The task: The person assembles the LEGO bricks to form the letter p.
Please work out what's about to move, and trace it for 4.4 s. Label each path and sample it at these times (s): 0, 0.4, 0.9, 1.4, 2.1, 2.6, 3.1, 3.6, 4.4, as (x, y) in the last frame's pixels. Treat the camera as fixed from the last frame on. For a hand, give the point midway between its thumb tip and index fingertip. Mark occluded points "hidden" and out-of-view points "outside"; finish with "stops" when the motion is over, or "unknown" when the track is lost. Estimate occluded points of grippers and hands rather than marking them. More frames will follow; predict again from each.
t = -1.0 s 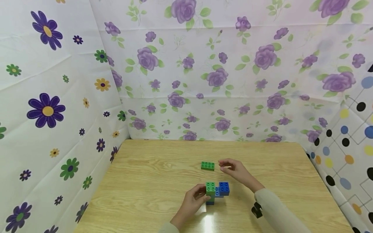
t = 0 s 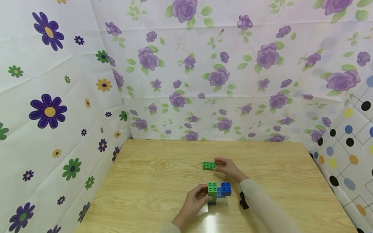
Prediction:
long green eight-stud brick: (210, 166) (210, 166) (210, 166) (212, 164) (214, 163) (215, 167) (216, 174) (217, 182) (217, 185)
right hand: (212, 162) (211, 164) (211, 165) (213, 162) (217, 162) (218, 165) (219, 172) (221, 178) (220, 183)

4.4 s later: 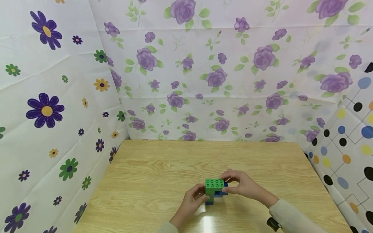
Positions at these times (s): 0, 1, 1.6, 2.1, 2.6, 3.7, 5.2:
left hand: (206, 189) (206, 189) (207, 189) (206, 189) (207, 188) (206, 188) (201, 183)

